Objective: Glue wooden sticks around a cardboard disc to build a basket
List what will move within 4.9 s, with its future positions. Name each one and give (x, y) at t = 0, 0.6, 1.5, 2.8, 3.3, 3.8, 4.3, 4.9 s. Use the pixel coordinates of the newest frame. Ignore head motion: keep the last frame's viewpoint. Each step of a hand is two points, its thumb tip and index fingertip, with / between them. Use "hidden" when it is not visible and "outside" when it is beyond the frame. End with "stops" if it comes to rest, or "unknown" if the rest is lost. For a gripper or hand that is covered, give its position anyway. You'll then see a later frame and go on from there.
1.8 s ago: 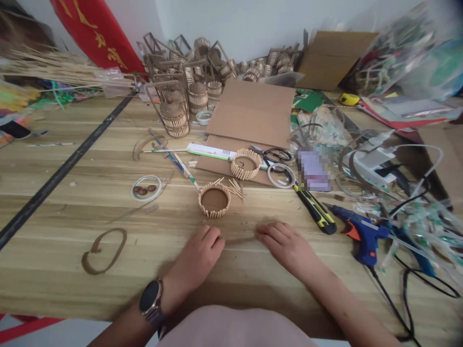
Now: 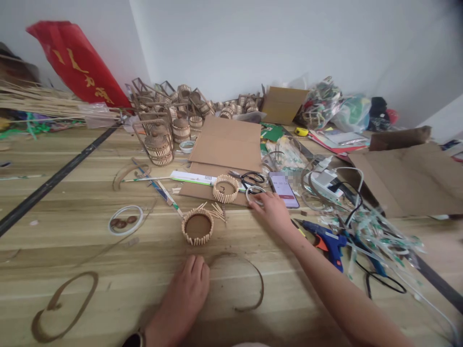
white double-sided tape roll: (256, 197) (244, 217) (221, 252) (234, 248) (235, 245) (263, 220) (270, 279) (271, 291)
thin curved brown cardboard strip: (250, 263) (247, 260) hidden hidden hidden (251, 265) (242, 270) (241, 277)
left hand: (191, 278)/(201, 276) (205, 280)/(208, 290) (211, 265)/(210, 268) (224, 277)/(234, 262) (220, 262)/(226, 262) (216, 265)/(220, 254) (211, 265)/(217, 270) (212, 266)/(220, 268)
right hand: (251, 200)/(253, 201) (245, 233)/(245, 236) (224, 276)/(216, 278) (234, 264)/(231, 265) (233, 268)/(229, 270) (273, 233)/(276, 231) (277, 258)/(276, 262) (279, 261)/(279, 268)

